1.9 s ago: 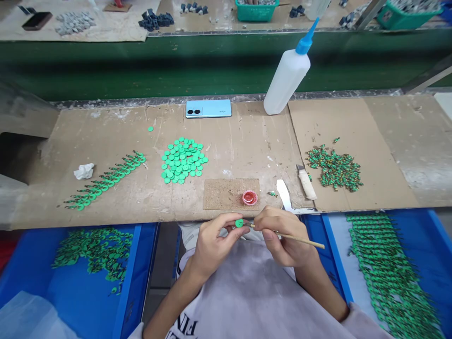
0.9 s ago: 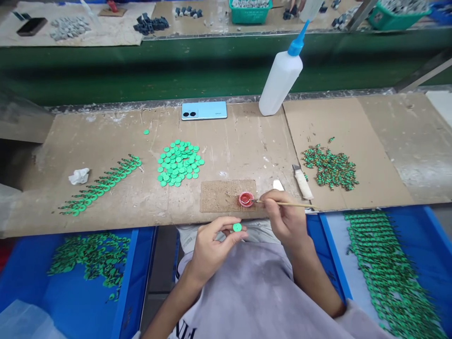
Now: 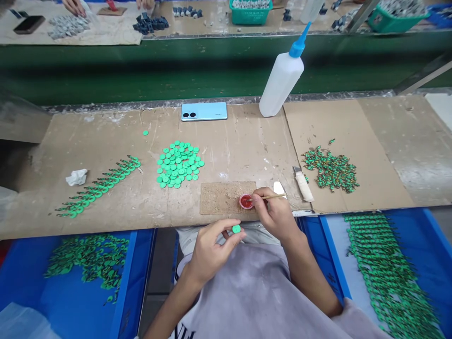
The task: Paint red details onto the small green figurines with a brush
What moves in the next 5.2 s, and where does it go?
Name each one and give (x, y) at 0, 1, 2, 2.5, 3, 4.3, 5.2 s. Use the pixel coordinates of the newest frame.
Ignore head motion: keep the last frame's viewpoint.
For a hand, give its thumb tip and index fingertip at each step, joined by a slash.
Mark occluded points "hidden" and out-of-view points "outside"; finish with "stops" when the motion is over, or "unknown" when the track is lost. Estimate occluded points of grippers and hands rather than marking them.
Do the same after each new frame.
wooden-handled brush: (269, 197) (287, 206) (279, 250) (290, 251) (316, 238) (280, 196) (290, 206)
left hand: (244, 232)/(241, 226) (244, 230)/(241, 225) (239, 229)/(240, 225) (242, 231)/(240, 225) (244, 229)/(236, 222) (237, 221)/(232, 223) (244, 227)/(240, 217)
right hand: (254, 194)/(250, 203) (268, 205)/(261, 210) (249, 246)/(250, 248) (261, 247)/(249, 246) (302, 222)/(285, 213) (269, 195)/(266, 195) (277, 200)/(275, 198)

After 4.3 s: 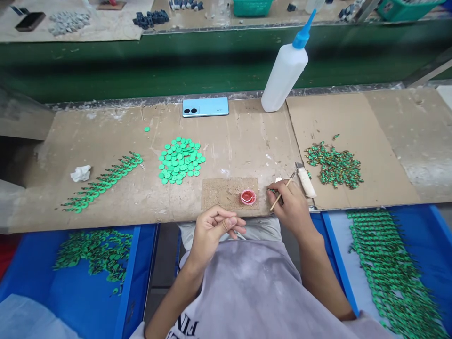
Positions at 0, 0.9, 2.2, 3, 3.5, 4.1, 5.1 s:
wooden-handled brush: (282, 192) (292, 202) (278, 224) (277, 223) (276, 223) (276, 224) (273, 231)
green round disc base: hidden (238, 217) (247, 227) (249, 229) (248, 229) (250, 231) (253, 250)
small green figurine: (270, 192) (274, 191) (253, 225) (255, 228) (253, 226) (253, 228) (253, 243)
left hand: (238, 216)/(233, 218) (245, 222)/(241, 213) (250, 232)/(251, 222) (255, 234)/(254, 223) (255, 234)/(253, 224) (256, 234)/(253, 226) (257, 252)/(242, 253)
right hand: (270, 191)/(267, 191) (278, 195)/(276, 194) (254, 224)/(258, 228) (254, 224)/(257, 229) (254, 224)/(256, 228) (254, 227)/(257, 231) (256, 237)/(255, 245)

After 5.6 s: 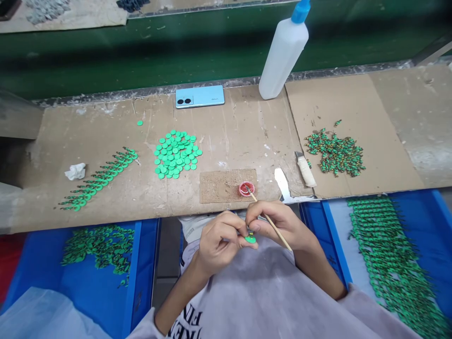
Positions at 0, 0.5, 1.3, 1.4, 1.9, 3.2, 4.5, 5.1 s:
wooden-handled brush: (270, 222) (269, 220) (269, 215) (271, 214) (270, 217) (266, 209) (276, 223) (274, 225)
green round disc base: (251, 239) (248, 236) (248, 234) (249, 233) (249, 234) (249, 227) (247, 226) (245, 226)
small green figurine: (251, 233) (248, 229) (248, 228) (250, 226) (249, 229) (249, 222) (246, 215) (246, 215)
left hand: (256, 242)/(236, 247) (249, 234)/(235, 243) (250, 234)/(241, 246) (254, 235)/(237, 242) (251, 234)/(237, 242) (250, 226)/(236, 228) (251, 229)/(230, 228) (241, 223)/(230, 234)
right hand: (250, 227)/(249, 231) (247, 223)/(245, 226) (247, 221)/(245, 221) (248, 220)/(247, 221) (248, 223)/(245, 224) (244, 213)/(249, 215) (252, 225)/(252, 229) (251, 225)/(250, 231)

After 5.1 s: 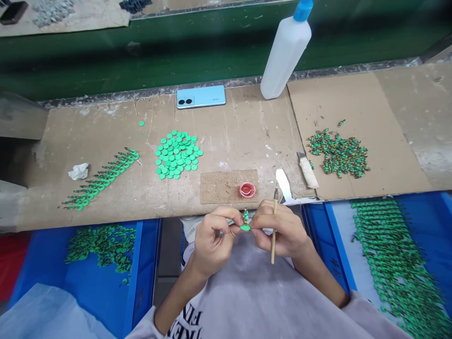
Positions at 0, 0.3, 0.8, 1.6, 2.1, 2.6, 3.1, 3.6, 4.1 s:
left hand: (241, 225)/(229, 236) (236, 225)/(221, 243) (241, 224)/(224, 235) (237, 222)/(221, 238) (241, 224)/(221, 236) (241, 223)/(225, 232) (237, 220)/(218, 237) (237, 220)/(220, 236) (244, 223)/(231, 228)
right hand: (251, 227)/(250, 233) (248, 226)/(248, 233) (250, 223)/(249, 229) (248, 224)/(248, 229) (250, 223)/(249, 229) (250, 223)/(248, 227) stops

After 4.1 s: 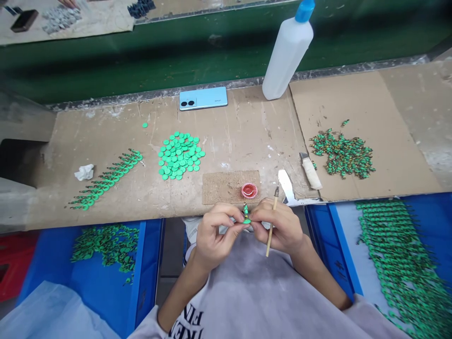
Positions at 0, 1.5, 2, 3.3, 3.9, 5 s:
left hand: (246, 224)/(233, 228) (247, 221)/(227, 231) (247, 219)/(230, 227) (239, 220)/(230, 238) (252, 224)/(234, 229) (242, 219)/(222, 236)

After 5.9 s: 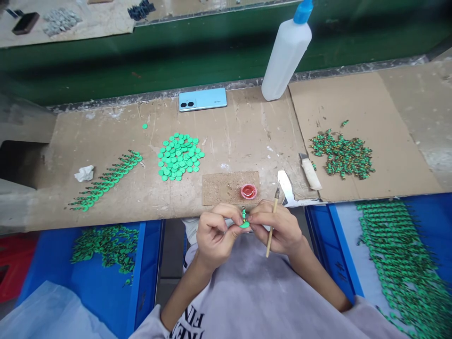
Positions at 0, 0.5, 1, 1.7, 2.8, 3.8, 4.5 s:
left hand: (250, 226)/(225, 234) (250, 225)/(225, 232) (256, 230)/(234, 229) (249, 224)/(233, 235) (247, 220)/(236, 232) (245, 220)/(238, 229) (245, 220)/(229, 228)

